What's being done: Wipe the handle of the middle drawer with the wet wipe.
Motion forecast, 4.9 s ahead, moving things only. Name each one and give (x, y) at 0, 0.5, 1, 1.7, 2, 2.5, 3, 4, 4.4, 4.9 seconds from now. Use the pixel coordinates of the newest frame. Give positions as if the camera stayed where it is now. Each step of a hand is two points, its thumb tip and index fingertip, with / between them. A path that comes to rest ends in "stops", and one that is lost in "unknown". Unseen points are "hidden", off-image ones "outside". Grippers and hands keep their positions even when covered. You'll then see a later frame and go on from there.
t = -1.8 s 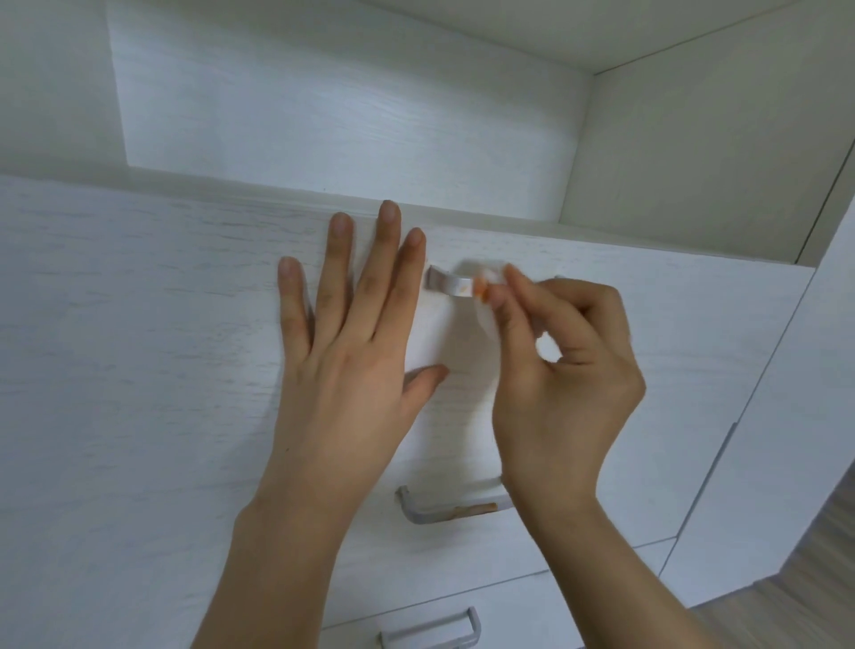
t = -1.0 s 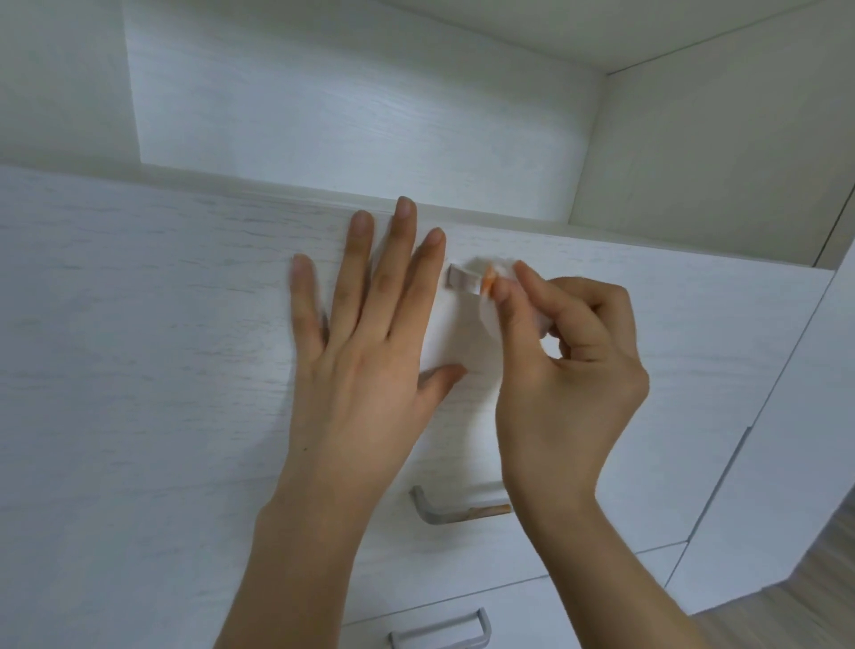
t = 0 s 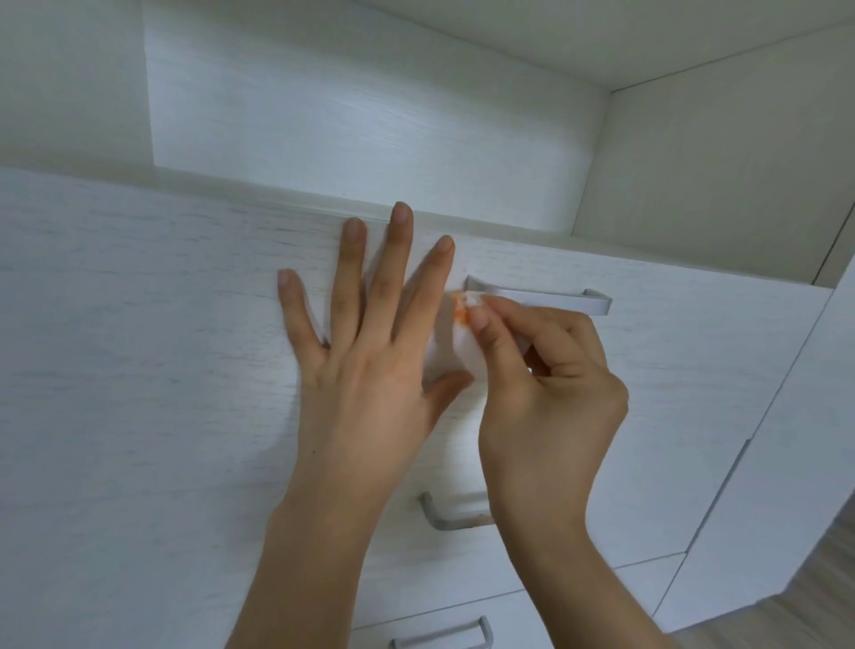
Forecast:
crumpled white wet wipe with orange stains: (466, 325) (556, 333) (592, 403) (541, 524) (534, 524) (523, 529) (502, 525) (492, 529) (492, 532) (483, 530)
left hand: (461, 354)/(428, 230) (463, 366)/(427, 230) (441, 395)/(411, 311) (433, 523)/(388, 444) (449, 540)/(409, 462) stops
right hand: (468, 303)/(473, 289) (578, 301)/(582, 297) (607, 374)/(601, 374) (544, 496)/(543, 495) (547, 498)/(546, 491) (529, 517)/(537, 500) (506, 522)/(518, 501) (500, 521)/(508, 505) (502, 523)/(508, 503) (495, 525)/(506, 506)

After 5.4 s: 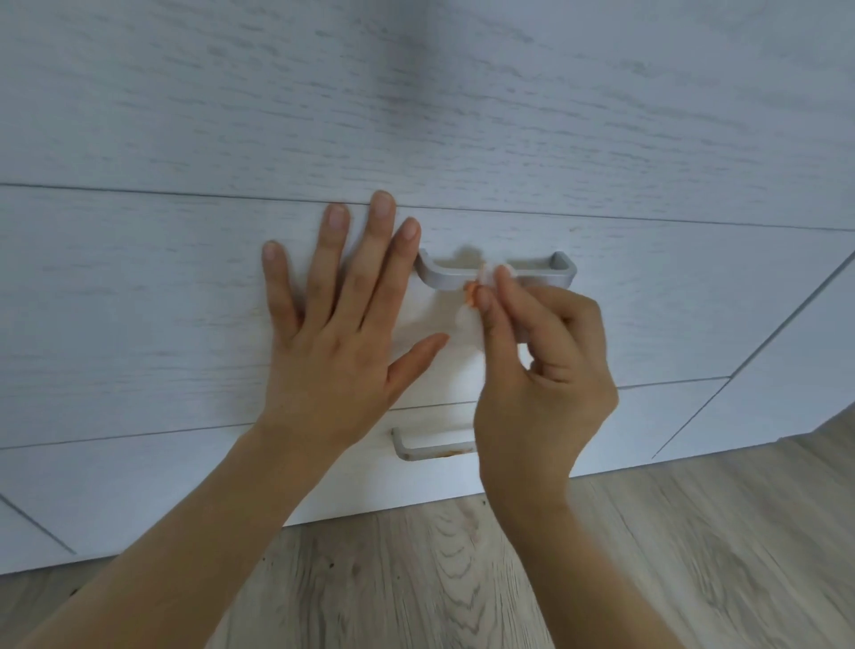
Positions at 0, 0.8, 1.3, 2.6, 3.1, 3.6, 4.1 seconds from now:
crumpled white wet wipe with orange stains: (476, 296) (448, 295) (493, 306) (473, 310) (410, 317) (544, 302) (564, 326)
left hand: (444, 315)/(398, 209) (436, 311)/(397, 212) (433, 309)/(398, 213) (415, 310)/(387, 222) (375, 301)/(344, 216) (376, 305)/(344, 219) (386, 331)/(354, 251)
right hand: (493, 295)/(511, 267) (469, 295)/(482, 262) (505, 292)/(521, 266) (480, 294)/(488, 278) (423, 282)/(431, 284) (575, 261)/(567, 273) (577, 293)/(568, 292)

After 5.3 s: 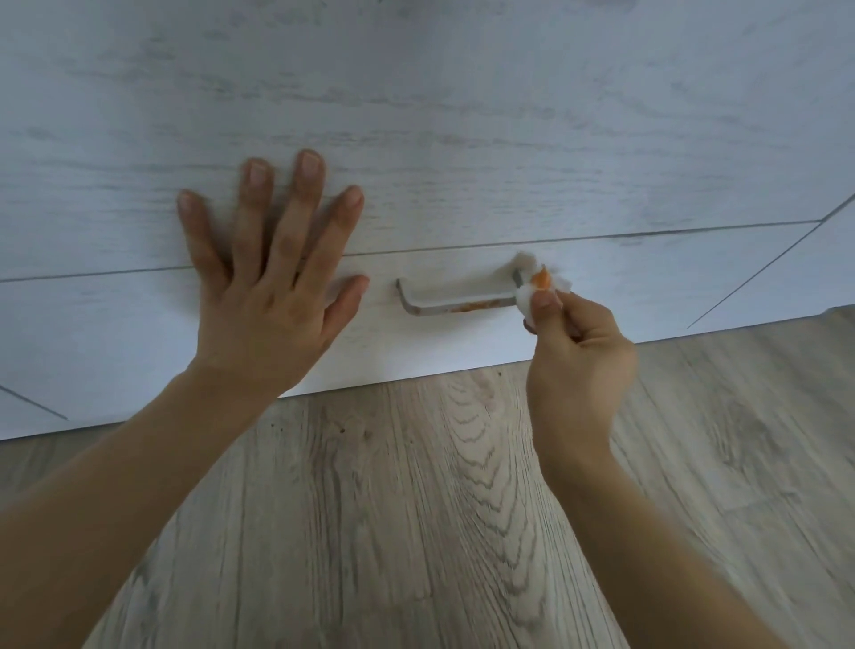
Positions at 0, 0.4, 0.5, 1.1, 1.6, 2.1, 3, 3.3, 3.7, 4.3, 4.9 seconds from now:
crumpled white wet wipe with orange stains: (534, 289) (522, 285) (523, 284) (524, 308) (517, 309) (516, 318) (496, 312) (510, 313) (514, 316) (499, 326) (484, 330)
left hand: (358, 262)/(337, 181) (359, 263)/(335, 180) (359, 264)/(331, 179) (359, 264)/(335, 181) (366, 298)/(351, 229) (366, 298)/(353, 234) (365, 296)/(355, 231) (365, 296)/(354, 228) (365, 298)/(355, 233) stops
right hand: (544, 284)/(531, 280) (519, 291)/(521, 265) (517, 292)/(516, 279) (534, 293)/(532, 276) (530, 294)/(535, 278) (531, 297)/(531, 297) (496, 298)/(503, 305) (512, 299)/(519, 308) (520, 298)/(526, 302) (514, 302)/(520, 304) (489, 303)/(497, 317)

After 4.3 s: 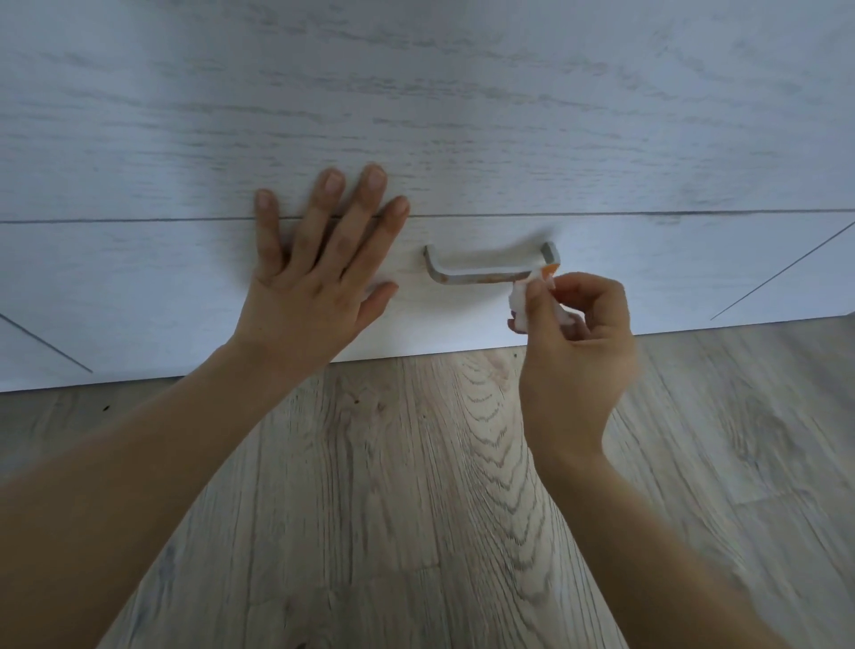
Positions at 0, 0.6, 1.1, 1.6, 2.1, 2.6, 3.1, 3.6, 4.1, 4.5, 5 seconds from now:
crumpled white wet wipe with orange stains: (526, 297) (511, 300) (500, 299) (496, 297) (491, 297) (468, 289) (501, 289) (484, 292) (427, 295) (412, 281) (532, 291)
left hand: (391, 264)/(388, 193) (391, 265)/(388, 194) (393, 264)/(388, 193) (390, 266)/(389, 195) (390, 264)/(390, 193) (390, 265)/(387, 194) (363, 269)/(363, 203) (367, 271)/(364, 198) (366, 270)/(368, 201) (364, 270)/(368, 201) (353, 272)/(367, 202)
right hand: (544, 273)/(551, 275) (518, 273)/(527, 286) (514, 273)/(514, 285) (504, 271)/(508, 282) (497, 271)/(503, 285) (479, 268)/(483, 280) (513, 268)/(521, 278) (493, 267)/(501, 275) (434, 278)/(439, 290) (418, 258)/(427, 276) (557, 258)/(558, 269)

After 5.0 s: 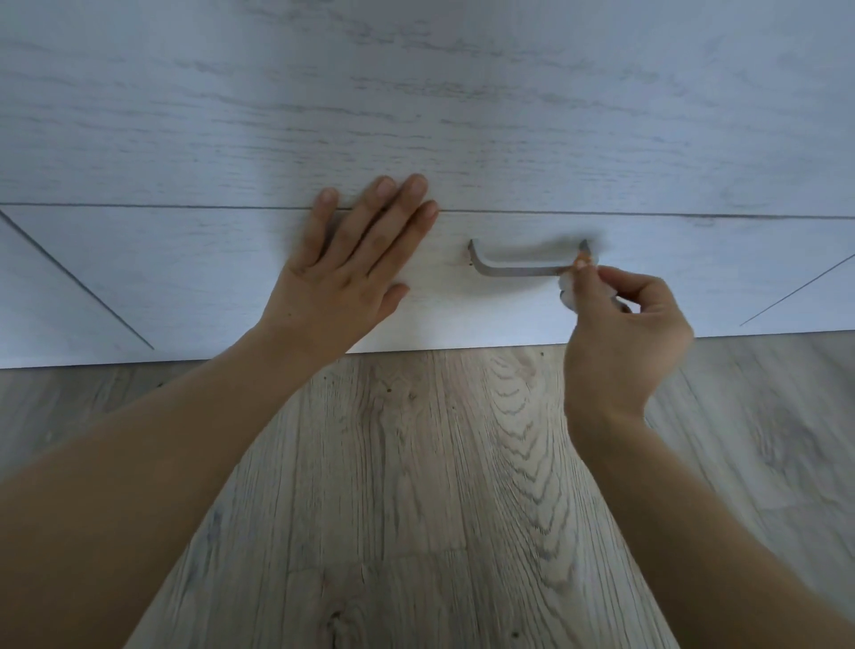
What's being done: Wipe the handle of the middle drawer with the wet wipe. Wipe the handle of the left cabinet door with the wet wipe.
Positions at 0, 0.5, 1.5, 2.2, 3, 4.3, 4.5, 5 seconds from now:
crumpled white wet wipe with orange stains: (572, 286) (593, 271) hidden hidden hidden hidden hidden hidden
left hand: (399, 264)/(423, 198) (384, 276)/(422, 204) unknown

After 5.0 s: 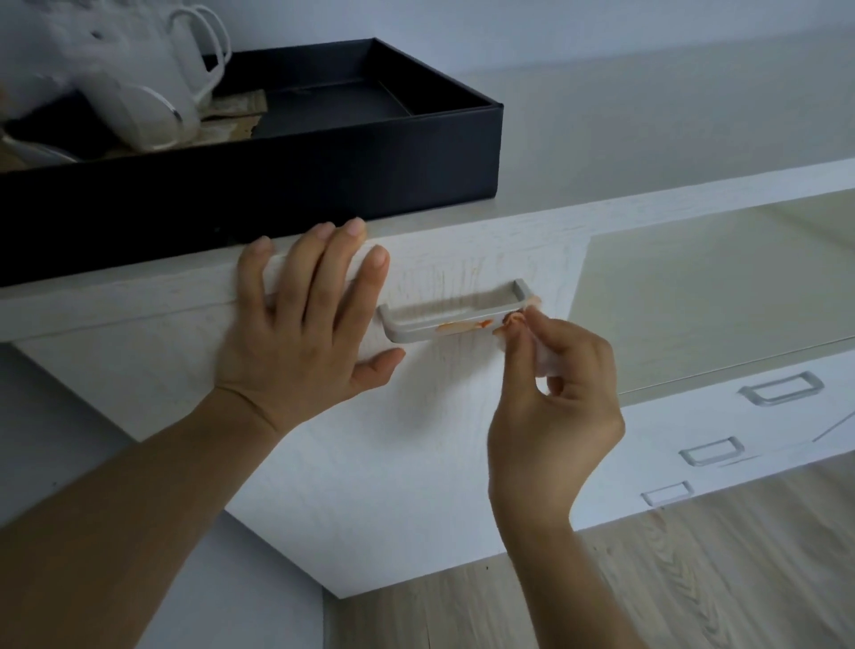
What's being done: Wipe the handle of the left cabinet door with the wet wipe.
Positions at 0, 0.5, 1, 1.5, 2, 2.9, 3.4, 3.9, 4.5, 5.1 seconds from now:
crumpled white wet wipe with orange stains: (513, 331) (493, 325) (504, 327) (495, 339) (469, 329) (423, 339) (476, 347) (484, 344) (476, 340) (448, 340)
left hand: (394, 323)/(358, 237) (396, 325)/(361, 241) (397, 326)/(364, 242) (398, 324)/(365, 239) (354, 333)/(353, 249) (357, 338)/(357, 256) stops
right hand: (521, 325)/(526, 315) (503, 330)/(508, 318) (508, 329)/(510, 319) (494, 339)/(506, 320) (473, 331)/(481, 315) (441, 343)/(444, 312) (479, 324)/(483, 329) (463, 328)/(493, 313) (479, 335)/(487, 322) (450, 338)/(454, 321)

